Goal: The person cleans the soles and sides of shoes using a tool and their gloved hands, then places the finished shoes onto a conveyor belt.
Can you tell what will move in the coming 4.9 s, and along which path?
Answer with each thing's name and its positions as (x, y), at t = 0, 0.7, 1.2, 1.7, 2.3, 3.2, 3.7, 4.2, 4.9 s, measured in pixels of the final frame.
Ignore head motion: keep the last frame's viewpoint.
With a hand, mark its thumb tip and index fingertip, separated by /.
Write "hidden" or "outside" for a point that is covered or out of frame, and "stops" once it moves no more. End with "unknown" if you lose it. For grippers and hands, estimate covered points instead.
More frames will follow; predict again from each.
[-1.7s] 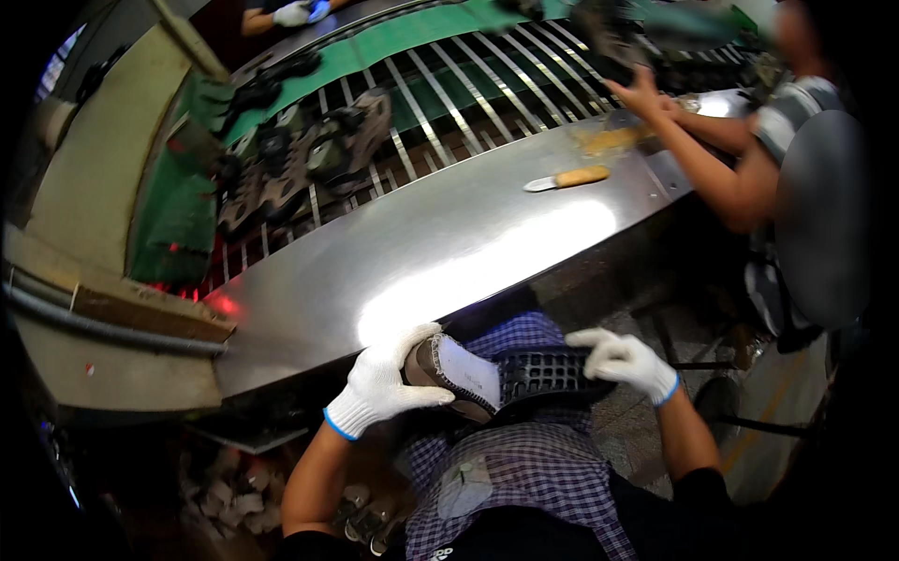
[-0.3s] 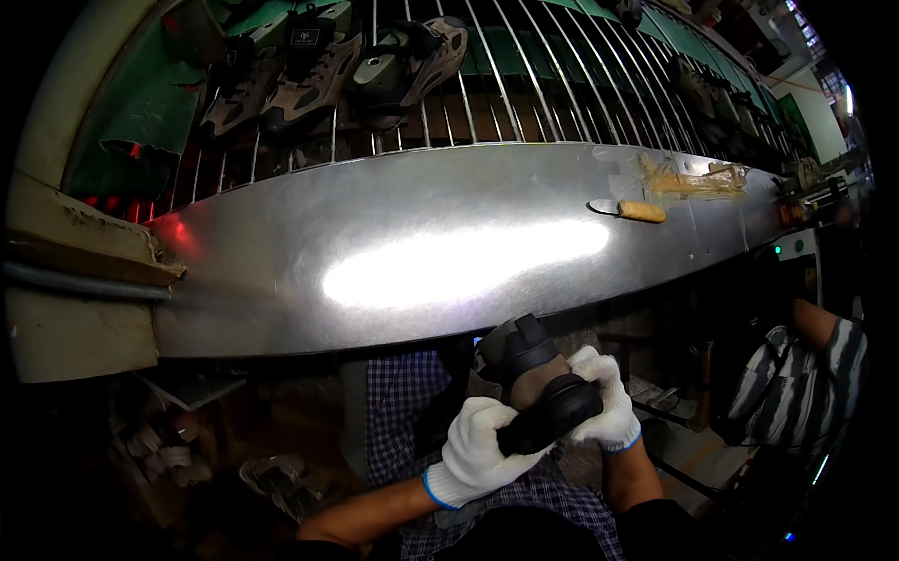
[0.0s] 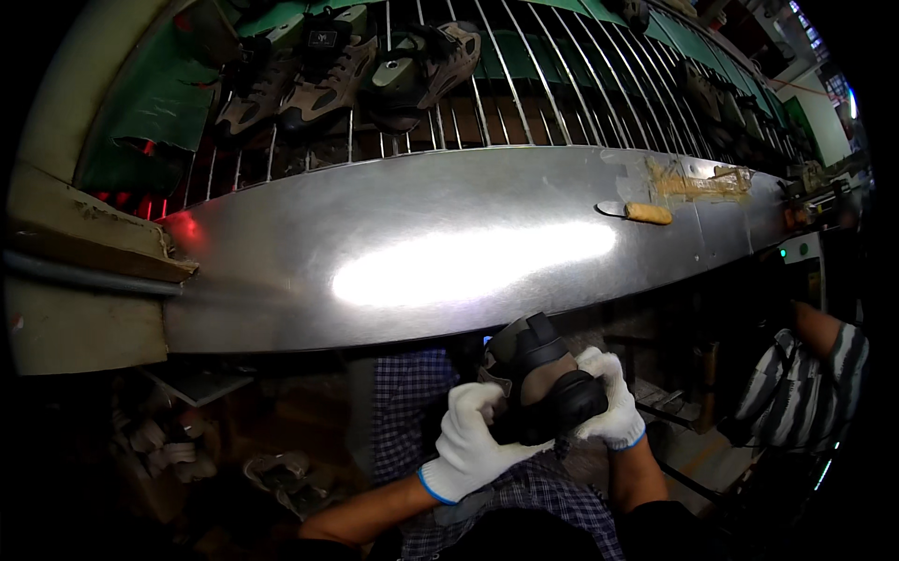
brown and black sneaker with sole: (542, 381) (466, 465) (464, 469) (458, 470) (503, 273) (453, 294) (463, 270) (467, 227) (438, 246)
knife with yellow handle: (635, 212) (635, 212) (635, 212) (635, 212) (635, 212) (635, 212) (621, 225) (421, 292) (485, 219)
left hand: (549, 432)/(497, 396) (435, 390)/(450, 419) (432, 386)/(450, 420) (427, 401)/(448, 426) (540, 353)/(474, 265) (565, 363)/(562, 347) (414, 321)/(387, 220) (418, 282)/(387, 193) (421, 295)/(379, 203)
right hand: (569, 446)/(579, 368) (473, 513)/(466, 455) (469, 518)/(463, 469) (478, 497)/(500, 413) (602, 280)/(598, 198) (557, 253)/(557, 210) (614, 244)/(619, 222) (433, 319)/(467, 302) (489, 242)/(511, 219)

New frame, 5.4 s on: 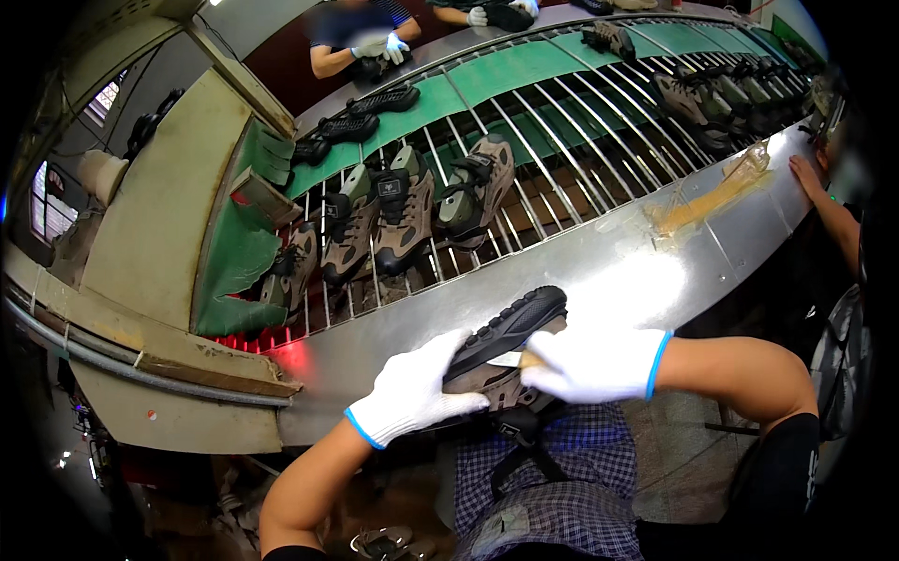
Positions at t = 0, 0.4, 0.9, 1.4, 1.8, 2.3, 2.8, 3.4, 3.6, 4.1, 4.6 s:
brown and black sneaker with sole: (506, 358) (505, 341) (513, 351) (421, 327) (388, 338) (389, 396) (459, 352) (459, 358) (455, 360) (432, 367) (431, 369)
knife with yellow handle: (523, 360) (472, 407) (582, 369) (488, 371) (428, 409) (373, 505) (465, 396) (459, 345) (481, 339) (612, 288) (610, 294)
left hand: (482, 402)/(461, 331) (471, 389)/(449, 323) (479, 392)/(458, 327) (367, 320)/(345, 265) (349, 336)/(327, 307) (322, 389)/(304, 368) (433, 378)/(399, 334) (466, 380)/(430, 308) (462, 380)/(429, 313) (384, 393)/(338, 361) (425, 404)/(381, 388)
right hand: (528, 376)/(549, 358) (479, 424)/(504, 393) (562, 374)/(567, 381) (467, 382)/(485, 317) (434, 407)/(439, 357) (407, 477)/(374, 450) (486, 411)/(495, 378) (479, 354)/(497, 330) (500, 353)/(522, 334) (614, 305)/(632, 277) (454, 335)/(457, 304)

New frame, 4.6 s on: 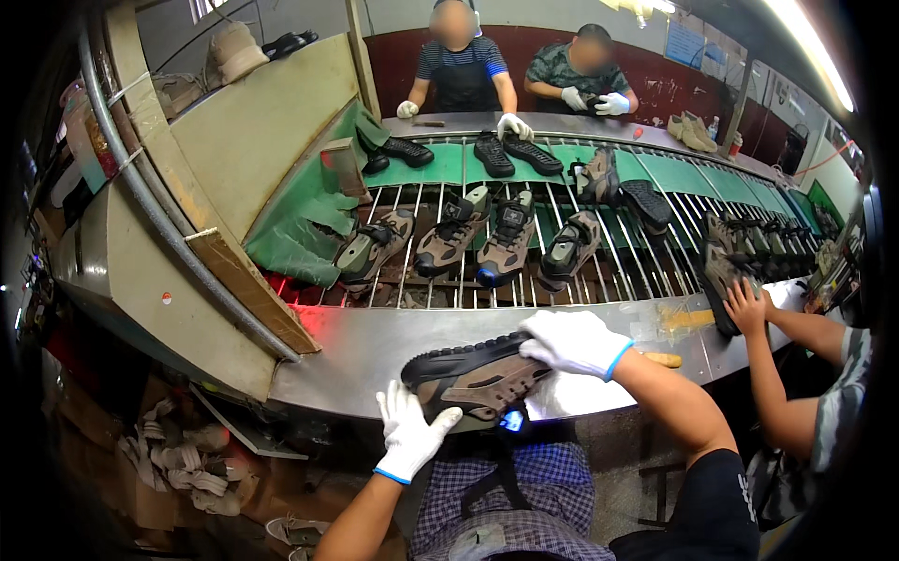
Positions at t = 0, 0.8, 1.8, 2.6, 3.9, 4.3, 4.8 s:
brown and black sneaker with sole: (478, 381) (520, 318) (578, 406) (663, 248) stops
black rubber sole: (407, 150) (407, 150) (407, 150) (407, 150) (407, 150) (446, 183) (447, 250)
left hand: (459, 412)/(408, 388) (530, 342)/(491, 281) (591, 468)/(624, 442) (395, 364)/(375, 332) (365, 232)/(348, 208) (431, 220)/(442, 199) (434, 315)/(442, 289)
right hand: (524, 352)/(528, 331) (551, 269)/(549, 231) (646, 390)/(632, 375) (681, 258)/(669, 255) (451, 313)/(449, 306) (453, 316)/(450, 307) (462, 288)/(458, 279)

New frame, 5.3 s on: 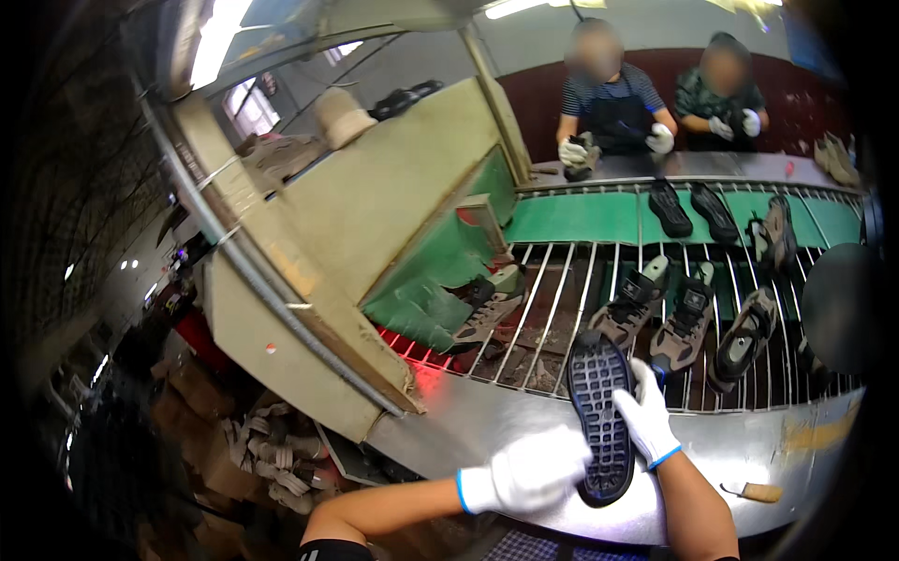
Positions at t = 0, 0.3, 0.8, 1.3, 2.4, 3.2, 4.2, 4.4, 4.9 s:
black rubber sole: (601, 417) (607, 394) (596, 375) (593, 364) (530, 445) (514, 446) (514, 446) (515, 430) (515, 510)
black rubber sole: hidden hidden (502, 225) (515, 228) (432, 414) (418, 416) stops
brown and black sneaker upper: (628, 306) (628, 306) (628, 306) (628, 306) (628, 306) (616, 322) outside outside outside
left hand: (564, 476)/(578, 462) (531, 286)/(536, 270) (505, 240)/(498, 225) (531, 245)/(527, 233) (422, 474)/(439, 461) (494, 455)/(489, 437) (576, 537)/(597, 508) (579, 449)/(585, 418) (545, 466)/(554, 463)
right hand: (615, 395)/(632, 359) (612, 398)/(638, 367) (601, 424)/(616, 406) (598, 407)/(614, 391) (534, 479)/(552, 448) (627, 306)/(652, 274) (612, 549)/(597, 529) outside/(562, 560) outside/(565, 556)

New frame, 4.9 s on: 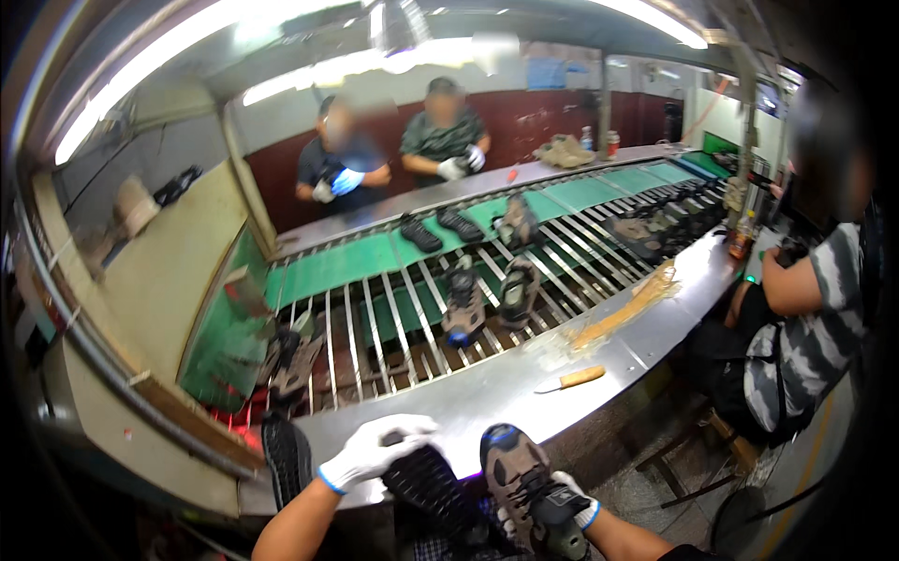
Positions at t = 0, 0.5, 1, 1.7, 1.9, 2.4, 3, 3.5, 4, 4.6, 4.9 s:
black rubber sole: (428, 491) (466, 483) (466, 488) (462, 494) (462, 494) (462, 498) (475, 486) (489, 495) (475, 492) (462, 504) (487, 495)
brown and black sneaker upper: (530, 491) (524, 529) (528, 534) (529, 537) (530, 537) (524, 541) (509, 559) outside (518, 560) (516, 553) (544, 522)
left hand: (420, 440)/(425, 436) (478, 451)/(482, 462) (506, 459)/(505, 470) (504, 467)/(502, 475) (504, 467)/(502, 475) (500, 473)/(501, 474) (454, 490)/(456, 481) (474, 510)/(466, 501) (455, 502)/(451, 476) (443, 525)/(451, 498) (474, 480)/(499, 459)
right hand: (558, 466)/(502, 499) (549, 512)/(500, 532) (551, 511)/(501, 529) (550, 510)/(500, 530) (549, 511)/(501, 529) (545, 519)/(505, 530) (527, 539)/(497, 545) (532, 543)/(506, 551) (536, 541)/(503, 542) (531, 531)/(490, 540) (564, 503)/(510, 531)

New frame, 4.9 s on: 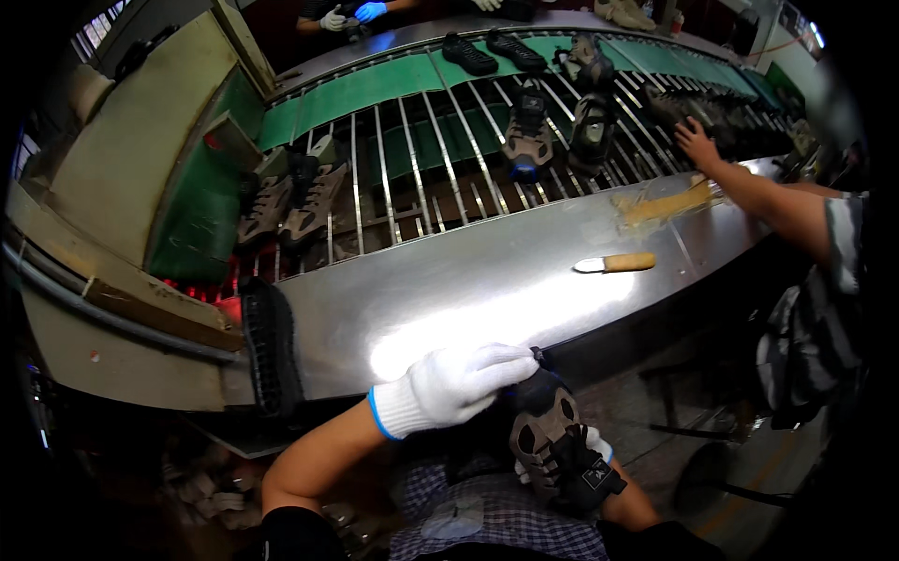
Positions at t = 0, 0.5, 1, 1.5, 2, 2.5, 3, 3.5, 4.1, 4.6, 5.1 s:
black rubber sole: (500, 407) (515, 407) (512, 423) (521, 410) (546, 401) (552, 403) (492, 369) (412, 349) (478, 447) (484, 453) (486, 456)
brown and black sneaker upper: (556, 442) (565, 442) (566, 444) (573, 437) (576, 439) (580, 445) (532, 438) (472, 422) (434, 451) stops
left hand: (488, 388)/(525, 367) (527, 365)/(557, 351) (516, 386)/(552, 361) (515, 399)/(536, 346) (529, 427)/(553, 364) (537, 442)/(547, 372) (518, 412)/(511, 309) (438, 390)/(422, 303) (412, 400)/(420, 354) (410, 399)/(419, 360) (425, 354)/(430, 342)
right hand: (584, 430)/(517, 445) (599, 427)/(529, 443) (565, 429)/(520, 445) (568, 433)/(541, 437) (592, 438)/(601, 448) (588, 442)/(595, 452) (542, 415)/(557, 418) (492, 422)/(485, 402) (468, 420)/(464, 383) (436, 383)/(434, 344) (455, 390)/(448, 361)

